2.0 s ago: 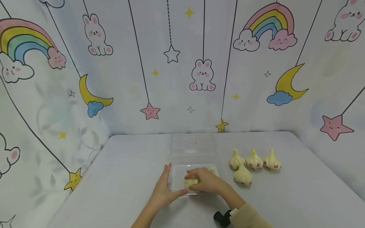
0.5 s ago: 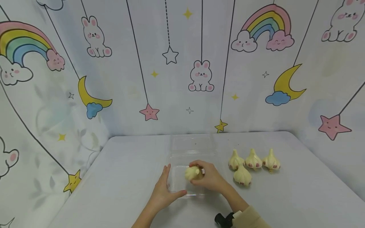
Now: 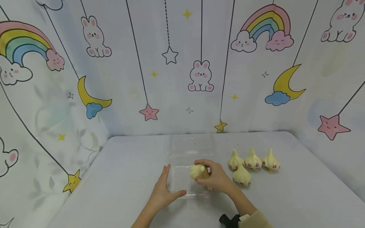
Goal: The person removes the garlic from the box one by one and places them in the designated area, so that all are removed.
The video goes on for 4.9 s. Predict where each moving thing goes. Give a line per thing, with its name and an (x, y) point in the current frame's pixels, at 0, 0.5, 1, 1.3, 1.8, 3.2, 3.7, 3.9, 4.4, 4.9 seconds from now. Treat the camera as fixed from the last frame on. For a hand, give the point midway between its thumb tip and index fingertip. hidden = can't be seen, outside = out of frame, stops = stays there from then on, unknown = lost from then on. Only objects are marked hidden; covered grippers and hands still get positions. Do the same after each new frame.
garlic bulb: (198, 172) (204, 172) (210, 171) (215, 171) (223, 170) (248, 166) (257, 167) (259, 169) (261, 172) (261, 174)
right hand: (195, 172) (202, 172) (207, 170) (212, 170) (220, 169) (247, 162) (256, 163) (257, 165) (263, 169) (261, 171)

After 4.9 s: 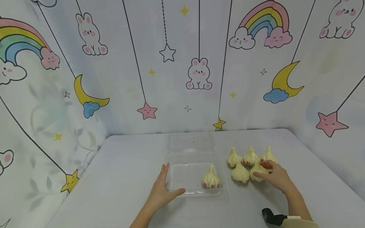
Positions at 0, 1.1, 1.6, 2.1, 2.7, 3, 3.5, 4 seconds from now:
right hand: (260, 169) (261, 169) (259, 169) (260, 165) (260, 155) (254, 154) (241, 156) (229, 162)

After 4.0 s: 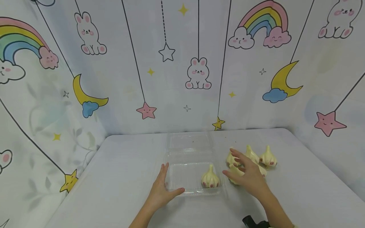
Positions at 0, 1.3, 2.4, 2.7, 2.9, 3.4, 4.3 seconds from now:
garlic bulb: (210, 179) (210, 179) (205, 175) (204, 174) (203, 174) (203, 174) (212, 169)
right hand: (229, 161) (208, 176) (203, 172) (201, 171) (201, 171) (200, 171) (211, 167)

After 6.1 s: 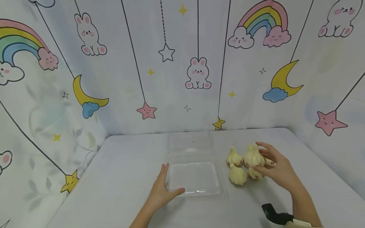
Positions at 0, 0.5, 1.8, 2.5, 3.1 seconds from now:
garlic bulb: (254, 158) (265, 158) (277, 165) (276, 170) (275, 170)
right hand: (256, 155) (266, 154) (279, 163) (278, 168) (276, 168)

